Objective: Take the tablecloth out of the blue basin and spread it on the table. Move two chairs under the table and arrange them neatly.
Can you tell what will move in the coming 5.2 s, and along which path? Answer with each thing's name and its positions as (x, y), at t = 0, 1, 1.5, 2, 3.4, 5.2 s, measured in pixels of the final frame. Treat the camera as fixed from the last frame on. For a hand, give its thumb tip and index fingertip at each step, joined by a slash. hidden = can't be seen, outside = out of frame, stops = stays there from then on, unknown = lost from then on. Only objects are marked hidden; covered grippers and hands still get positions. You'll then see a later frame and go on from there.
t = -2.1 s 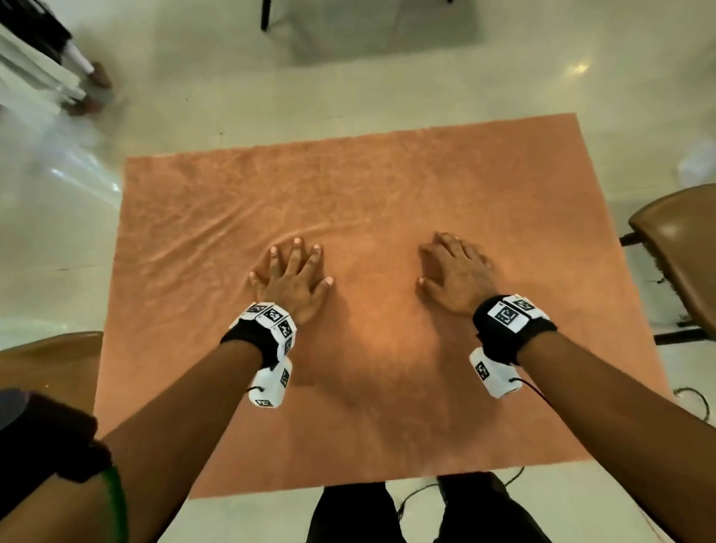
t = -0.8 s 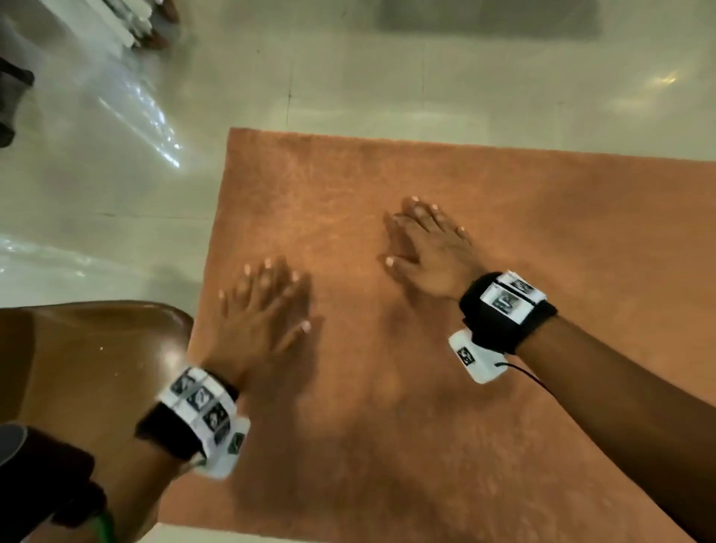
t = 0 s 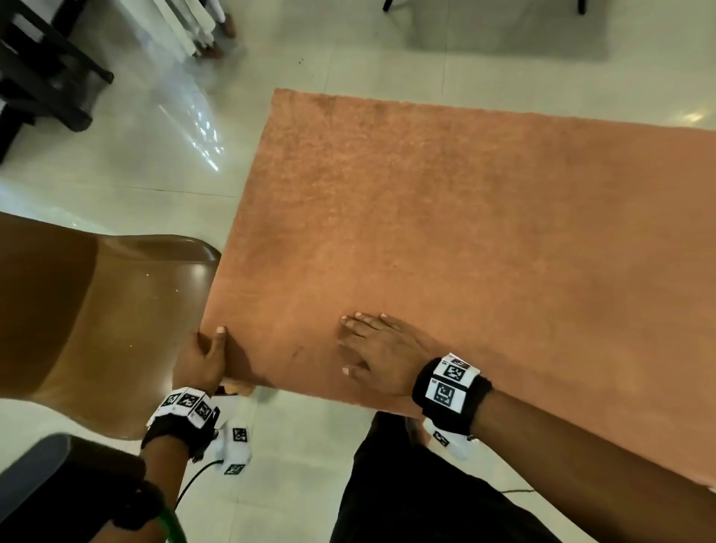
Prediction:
brown leather chair: (95, 319) (95, 319) (101, 303) (112, 304) (141, 417) outside
left hand: (224, 326)/(208, 338) outside outside outside outside outside
right hand: (345, 366)/(338, 331) (115, 433)/(130, 423) (134, 408)/(148, 408) (166, 391)/(199, 393) outside outside

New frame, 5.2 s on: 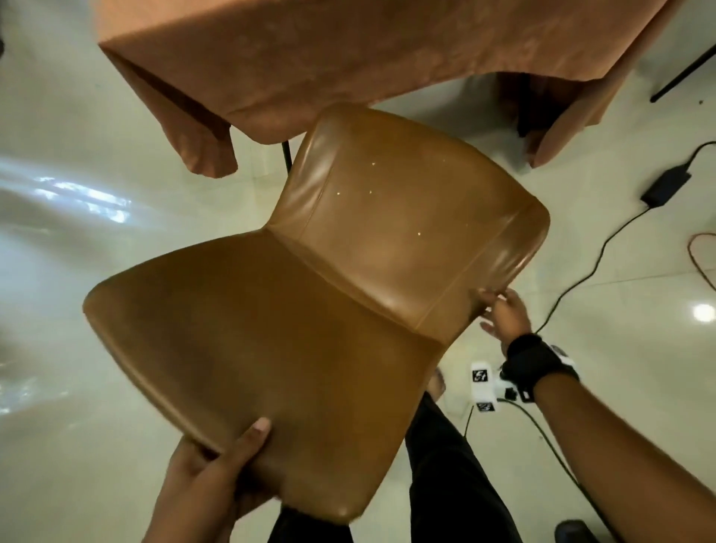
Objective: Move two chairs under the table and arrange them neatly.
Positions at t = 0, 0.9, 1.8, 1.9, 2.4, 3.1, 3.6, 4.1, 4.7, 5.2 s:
brown leather chair: (330, 297) (281, 349) (433, 285) (422, 268) (411, 177) (404, 146) (350, 169) (350, 169) hidden hidden
left hand: (281, 422)/(251, 401) (171, 376)/(187, 331) (360, 413)/(354, 391) (357, 405)/(359, 377) (342, 292)/(344, 251) (378, 293)/(376, 241) outside/(710, 167) outside outside outside
right hand: (477, 289)/(488, 286) (249, 487)/(286, 432) (559, 406)/(541, 356) (553, 381)/(536, 329) (509, 263)/(494, 232) (536, 252)/(518, 213) outside outside outside outside

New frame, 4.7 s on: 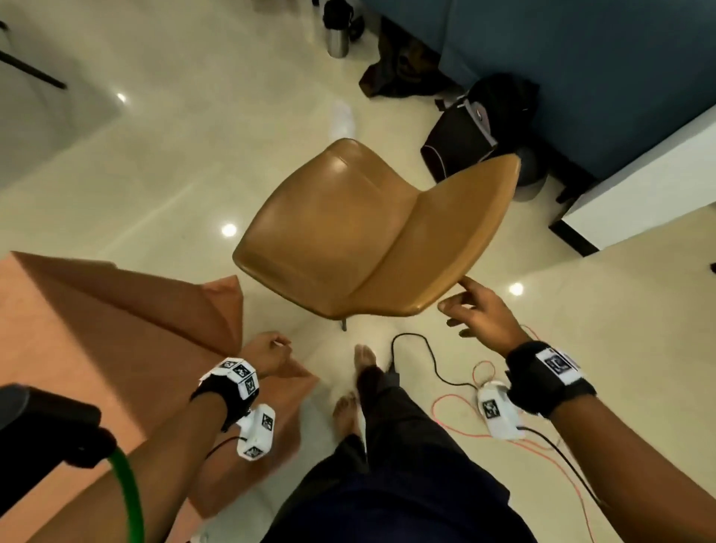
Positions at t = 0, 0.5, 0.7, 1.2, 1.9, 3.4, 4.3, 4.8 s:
brown leather chair: (375, 237) (381, 252) (384, 259) (392, 267) (342, 232) (1, 101) outside outside
left hand: (288, 349)/(290, 348) (265, 260)/(262, 258) (260, 241)/(251, 234) (270, 226)/(258, 215) (188, 218)/(183, 225) outside outside unknown
right hand: (437, 299)/(445, 273) (451, 236)/(471, 223) (450, 243)/(469, 220) (434, 231)/(466, 227) (413, 141)/(425, 135) outside outside unknown

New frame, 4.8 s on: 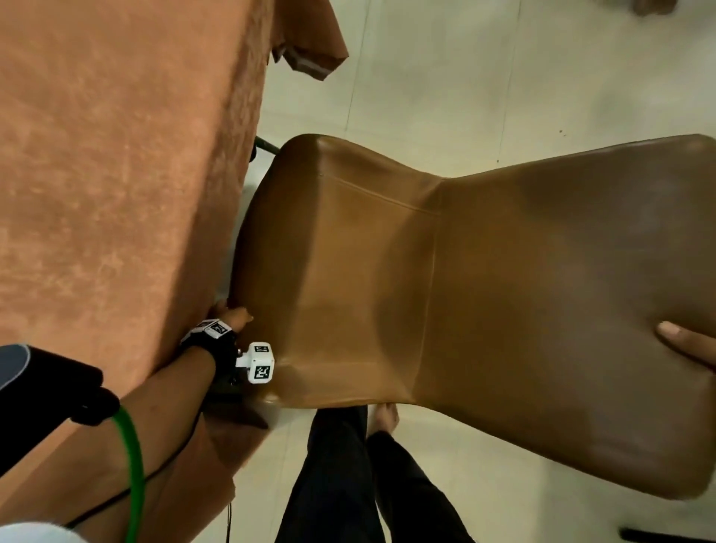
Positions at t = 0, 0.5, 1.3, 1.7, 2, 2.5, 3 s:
brown leather chair: (461, 326) (434, 301) (439, 302) (439, 302) (427, 303) (429, 305) (434, 353)

